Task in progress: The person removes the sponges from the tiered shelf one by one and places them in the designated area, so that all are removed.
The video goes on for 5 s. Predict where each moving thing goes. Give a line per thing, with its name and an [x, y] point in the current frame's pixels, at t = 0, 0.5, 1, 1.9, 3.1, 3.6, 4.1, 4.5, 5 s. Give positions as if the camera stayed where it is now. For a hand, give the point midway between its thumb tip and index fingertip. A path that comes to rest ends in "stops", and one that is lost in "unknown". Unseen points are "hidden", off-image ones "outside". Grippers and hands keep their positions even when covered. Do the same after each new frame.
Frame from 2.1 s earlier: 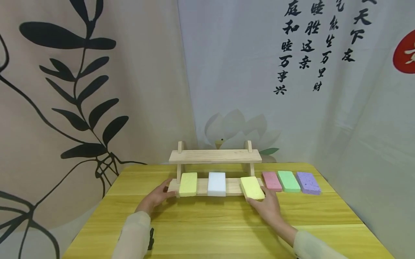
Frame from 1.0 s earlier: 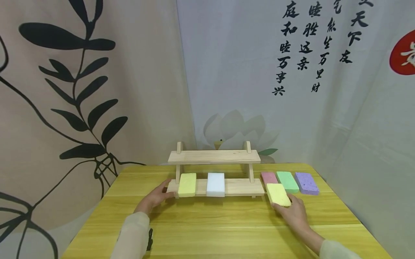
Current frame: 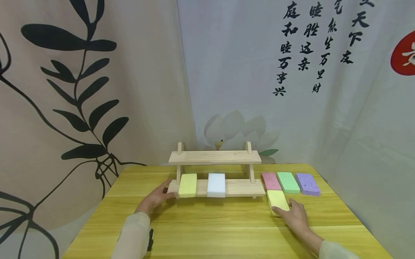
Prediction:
right hand: [277, 203] [275, 196] [264, 189] [240, 181] [212, 185] [210, 187] [211, 187] [212, 187] [217, 186]

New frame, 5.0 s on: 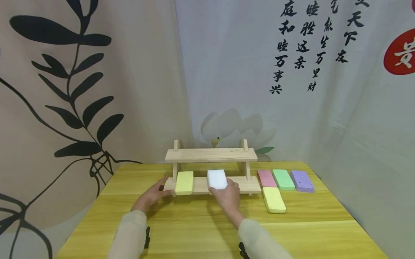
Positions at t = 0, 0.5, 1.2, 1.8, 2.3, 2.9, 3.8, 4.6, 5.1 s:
white sponge: [217, 180] [224, 180] [234, 182] [251, 183] [264, 184] [286, 187] [297, 198] stops
right hand: [213, 184] [221, 184] [233, 185] [251, 186] [264, 187] [285, 190] [295, 200] [296, 197] [285, 189]

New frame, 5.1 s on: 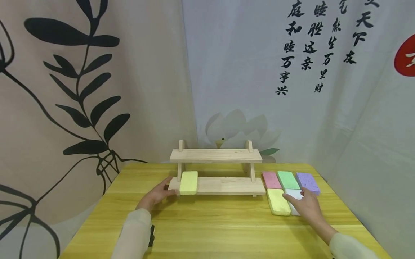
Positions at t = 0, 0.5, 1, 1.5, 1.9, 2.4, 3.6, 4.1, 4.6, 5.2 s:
yellow sponge: [189, 183] [189, 183] [189, 183] [189, 183] [189, 183] [189, 183] [189, 181] [189, 181] [197, 181] [216, 183]
right hand: [288, 191] [268, 186] [247, 182] [228, 180] [212, 184] [195, 185] [183, 186] [185, 186] [194, 186] [214, 186]

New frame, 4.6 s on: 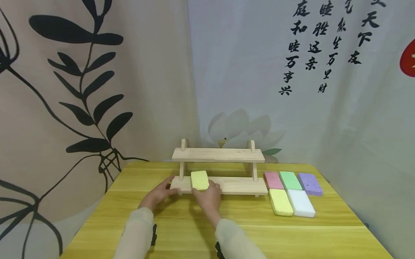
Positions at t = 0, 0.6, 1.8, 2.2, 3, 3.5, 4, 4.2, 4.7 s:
yellow sponge: [200, 181] [218, 182] [258, 185] [271, 185] [300, 186] [312, 192] [322, 197] [322, 199] [322, 202]
right hand: [196, 185] [216, 186] [259, 189] [272, 189] [301, 189] [313, 194] [323, 200] [324, 201] [323, 203]

